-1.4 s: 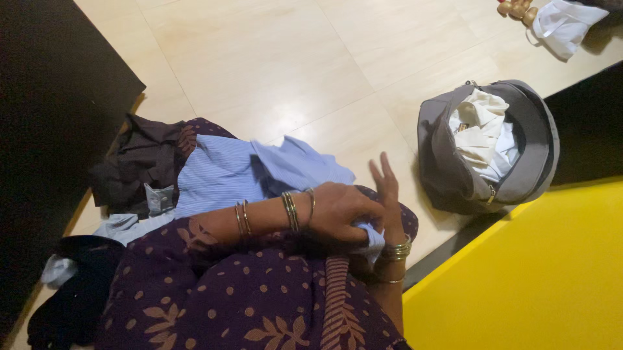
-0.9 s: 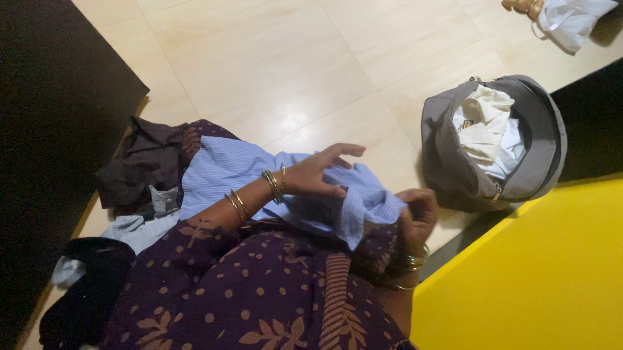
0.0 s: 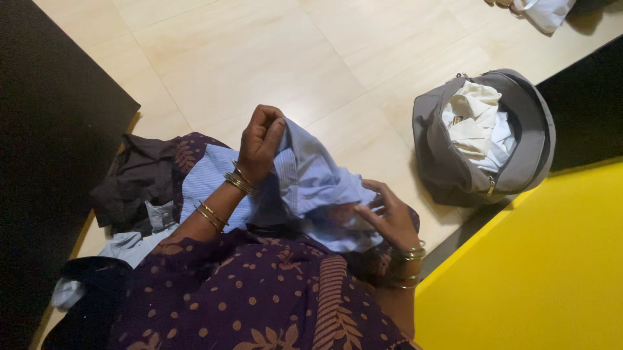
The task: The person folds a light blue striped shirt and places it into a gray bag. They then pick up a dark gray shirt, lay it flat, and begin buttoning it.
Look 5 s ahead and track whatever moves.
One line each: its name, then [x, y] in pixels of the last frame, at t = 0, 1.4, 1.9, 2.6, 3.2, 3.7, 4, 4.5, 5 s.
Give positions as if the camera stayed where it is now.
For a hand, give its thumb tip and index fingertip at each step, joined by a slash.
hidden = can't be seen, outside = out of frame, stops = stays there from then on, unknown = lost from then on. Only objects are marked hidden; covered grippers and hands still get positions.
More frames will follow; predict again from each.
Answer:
light blue striped shirt with red badge: [297, 185] [400, 237] [329, 223] [329, 103] [313, 88] [311, 105] [311, 107] [308, 111] [308, 112]
left hand: [281, 122]/[281, 123] [329, 208]/[330, 193] [205, 211]/[235, 207] [295, 139]/[283, 108] [299, 176]/[299, 150] [291, 195]/[293, 194] [293, 183]/[289, 171] [296, 188]/[285, 170] [295, 188]/[285, 176]
right hand: [357, 210]/[367, 182] [427, 206]/[433, 193] [445, 230]/[450, 220] [345, 164]/[360, 142] [330, 181]/[336, 170] [323, 186]/[327, 176] [326, 189]/[341, 184] [321, 190]/[329, 178] [319, 191]/[329, 175]

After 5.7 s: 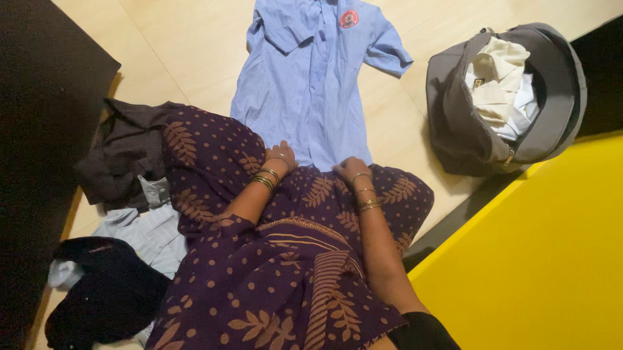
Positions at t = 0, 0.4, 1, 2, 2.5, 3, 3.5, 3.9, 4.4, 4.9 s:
left hand: [298, 163]/[287, 152] [296, 163]/[288, 155] [295, 162]/[290, 157] [286, 149]/[290, 130] [286, 142]/[288, 135] [285, 160]/[290, 134] [288, 144]/[289, 136] [285, 144]/[287, 137] [305, 151]/[305, 149] [311, 147]/[311, 141]
right hand: [333, 168]/[340, 169] [363, 153]/[367, 150] [329, 145]/[330, 139] [324, 147]/[327, 141] [322, 149]/[327, 147] [324, 146]/[327, 145] [323, 149]/[326, 146] [322, 150]/[326, 148] [319, 150]/[324, 149] [315, 151]/[320, 149]

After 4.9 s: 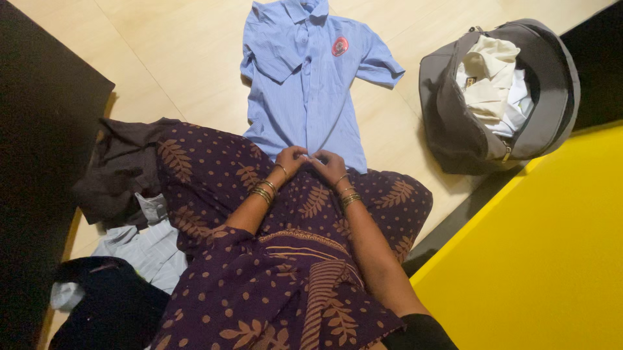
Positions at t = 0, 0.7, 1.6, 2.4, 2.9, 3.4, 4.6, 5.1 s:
light blue striped shirt with red badge: [307, 92] [306, 94] [305, 94] [308, 109] stops
left hand: [306, 156]/[306, 150] [305, 160]/[304, 154] [307, 157]/[304, 149] [308, 180]/[312, 176] [300, 169]/[302, 161] [308, 158]/[305, 155] [310, 154]/[307, 154] [305, 155]/[302, 151]

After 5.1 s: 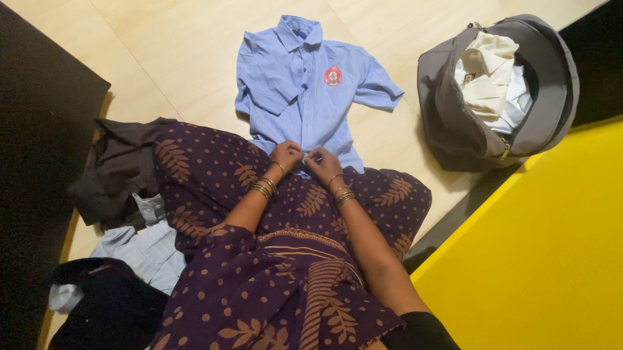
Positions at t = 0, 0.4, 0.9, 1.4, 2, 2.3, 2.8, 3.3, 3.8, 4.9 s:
light blue striped shirt with red badge: [304, 110] [303, 111] [306, 116] [309, 126] stops
left hand: [303, 154]/[300, 149] [303, 154]/[301, 145] [304, 169]/[302, 165] [305, 178]/[303, 171] [299, 161]/[303, 156] [304, 160]/[300, 157] [305, 149]/[299, 149] [304, 148]/[300, 147] [308, 152]/[303, 152] [307, 159]/[305, 157]
right hand: [306, 159]/[311, 158] [305, 161]/[311, 156] [310, 162]/[314, 164] [307, 162]/[320, 151] [309, 157]/[315, 158] [309, 157]/[316, 155] [313, 154]/[315, 155] [325, 148]/[325, 151] [317, 153]/[323, 148] [319, 149]/[322, 142]

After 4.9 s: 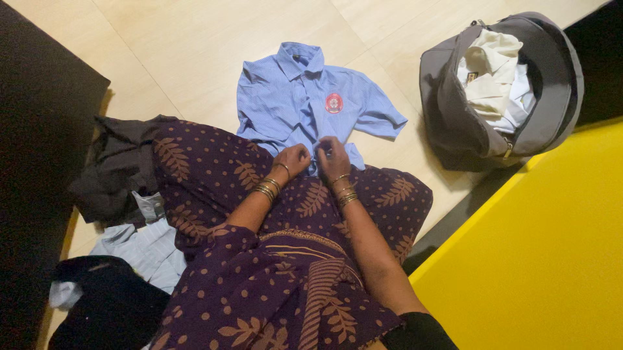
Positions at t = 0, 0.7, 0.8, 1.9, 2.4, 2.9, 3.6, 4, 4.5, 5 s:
left hand: [308, 158]/[306, 156] [308, 149]/[305, 148] [307, 153]/[305, 148] [304, 149]/[303, 147] [304, 149]/[302, 145] [306, 147]/[303, 141] [306, 156]/[303, 147] [308, 156]/[302, 148] [309, 154]/[306, 145] [314, 180]/[316, 179]
right hand: [320, 148]/[324, 141] [311, 153]/[315, 148] [310, 154]/[314, 149] [306, 155]/[312, 151] [307, 156]/[311, 153] [304, 157]/[310, 154] [306, 159]/[310, 155] [306, 159]/[309, 155] [310, 157]/[309, 153] [313, 157]/[322, 145]

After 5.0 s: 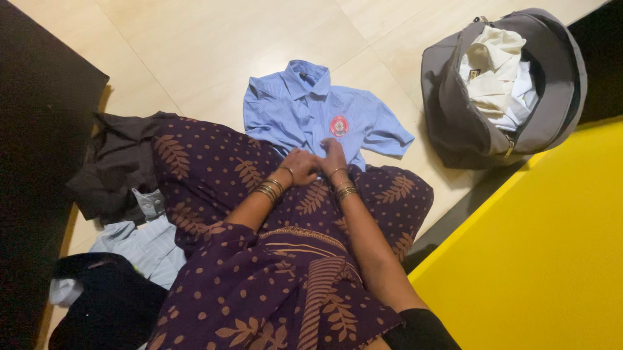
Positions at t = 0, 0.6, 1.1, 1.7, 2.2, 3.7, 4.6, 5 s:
left hand: [314, 176]/[316, 174] [302, 155]/[301, 155] [302, 157]/[301, 153] [307, 148]/[306, 142] [307, 145]/[310, 140] [305, 147]/[304, 144] [303, 148]/[301, 142] [306, 147]/[305, 139]
right hand: [313, 152]/[322, 140] [314, 152]/[320, 151] [313, 152]/[319, 147] [315, 145]/[317, 144] [326, 142]/[326, 138] [308, 152]/[311, 146] stops

